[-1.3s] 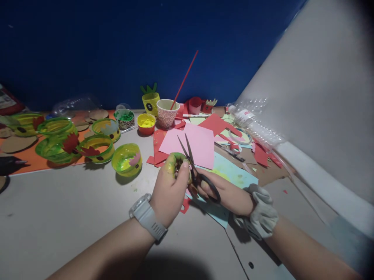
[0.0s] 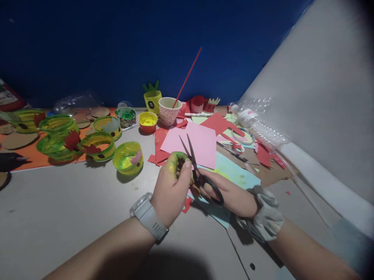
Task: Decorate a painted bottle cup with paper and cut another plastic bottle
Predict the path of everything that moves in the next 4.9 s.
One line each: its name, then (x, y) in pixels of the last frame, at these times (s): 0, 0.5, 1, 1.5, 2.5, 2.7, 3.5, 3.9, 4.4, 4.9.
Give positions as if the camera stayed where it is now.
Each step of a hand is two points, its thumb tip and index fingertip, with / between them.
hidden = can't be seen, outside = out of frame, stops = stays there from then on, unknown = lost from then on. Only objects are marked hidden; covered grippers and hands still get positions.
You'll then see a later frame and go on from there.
black-handled scissors: (196, 170) (196, 170) (195, 170) (195, 169) (197, 152) (195, 152) (218, 155) stops
small black paper eye: hidden hidden hidden hidden (191, 157) (192, 159) (199, 145) (145, 142) (146, 144) (146, 146)
left hand: (187, 160)/(190, 168) (187, 161)/(191, 168) (188, 160)/(191, 168) (187, 160)/(189, 168) (188, 160)/(191, 167) (190, 161)/(192, 169) (197, 167)/(199, 170) (229, 214)/(221, 210) (153, 178)/(136, 161) unknown
right hand: (197, 181)/(200, 189) (196, 180)/(200, 190) (197, 182)/(201, 190) (197, 184)/(199, 189) (204, 154)/(199, 152) (197, 157)/(195, 158) (202, 140)/(203, 143) (149, 139)/(147, 142) (150, 142)/(150, 145) (150, 143)/(149, 146)

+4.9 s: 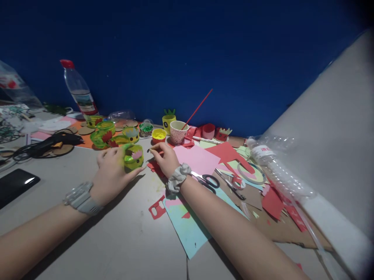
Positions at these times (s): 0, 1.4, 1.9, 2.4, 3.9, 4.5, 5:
small black paper eye: (148, 151) (138, 161) (140, 160) (139, 160) (136, 161) stops
right hand: (151, 149)/(150, 152) (142, 157)/(141, 160) (144, 158)/(143, 160) (144, 159)/(141, 160) (138, 159)/(138, 152) (137, 160)/(139, 158) (137, 160)/(138, 158)

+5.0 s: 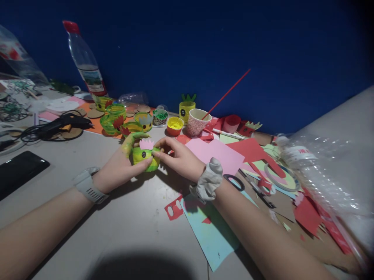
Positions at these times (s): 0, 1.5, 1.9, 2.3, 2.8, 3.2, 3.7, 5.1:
green-yellow painted bottle cup with pink crown: (144, 157) (144, 159) (145, 159) (148, 162) stops
small black paper eye: (153, 154) (153, 155) (153, 155) (156, 160) stops
left hand: (152, 156)/(147, 137) (151, 157)/(151, 139) (152, 158)/(151, 140) (156, 164)/(155, 142) (156, 164)/(155, 143) (156, 164)/(155, 144) (150, 153)/(153, 140) (153, 153)/(156, 148)
right hand: (153, 153)/(154, 151) (154, 154)/(154, 152) (154, 154)/(156, 153) (152, 150)/(157, 153) (154, 148)/(161, 152) (154, 147)/(161, 152) (154, 148)/(162, 152) (153, 150)/(159, 158)

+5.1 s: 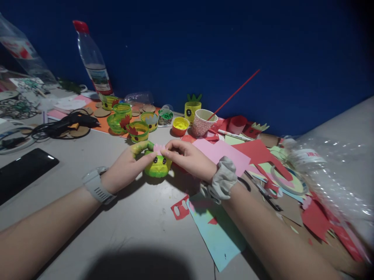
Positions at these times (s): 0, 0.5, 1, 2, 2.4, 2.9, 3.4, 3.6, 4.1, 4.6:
green-yellow painted bottle cup with pink crown: (157, 163) (157, 164) (158, 166) (158, 171) (158, 168) (159, 170) (158, 169) (158, 170) (158, 166) (159, 165)
small black paper eye: (164, 161) (164, 161) (165, 164) (165, 170) (166, 167) (167, 170) (166, 169) (166, 169) (167, 166) (167, 165)
left hand: (160, 152)/(163, 148) (161, 153)/(162, 149) (163, 156)/(163, 153) (158, 162)/(162, 158) (159, 158)/(164, 154) (163, 162)/(165, 158) (159, 161)/(164, 155) (158, 162)/(164, 155) (160, 166)/(163, 145) (160, 168)/(164, 145)
right hand: (161, 150)/(166, 157) (163, 154)/(164, 158) (165, 158)/(166, 161) (169, 165)/(168, 166) (170, 163)/(168, 164) (165, 164)/(167, 166) (169, 165)/(167, 164) (169, 164)/(167, 165) (171, 161)/(170, 162) (178, 149)/(170, 146)

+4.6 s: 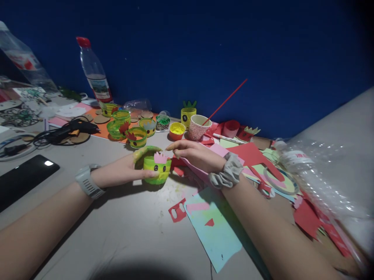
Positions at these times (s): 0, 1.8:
left hand: (158, 172)/(162, 149) (162, 177)/(168, 160)
right hand: (174, 153)/(167, 151) (318, 166)/(298, 158)

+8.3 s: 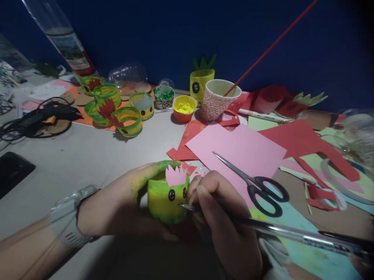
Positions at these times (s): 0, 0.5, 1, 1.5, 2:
green-yellow painted bottle cup with pink crown: hidden (160, 178) (165, 186) (167, 180) (160, 169)
small black paper eye: hidden (173, 171) (180, 183) (180, 179) (169, 164)
black and clear pen: (275, 229) (283, 200) (281, 201) (278, 199) (268, 196)
right hand: (200, 189)/(200, 211) (219, 165)/(211, 185) (221, 162)/(208, 183) (221, 163)/(211, 184) (226, 162)/(210, 183)

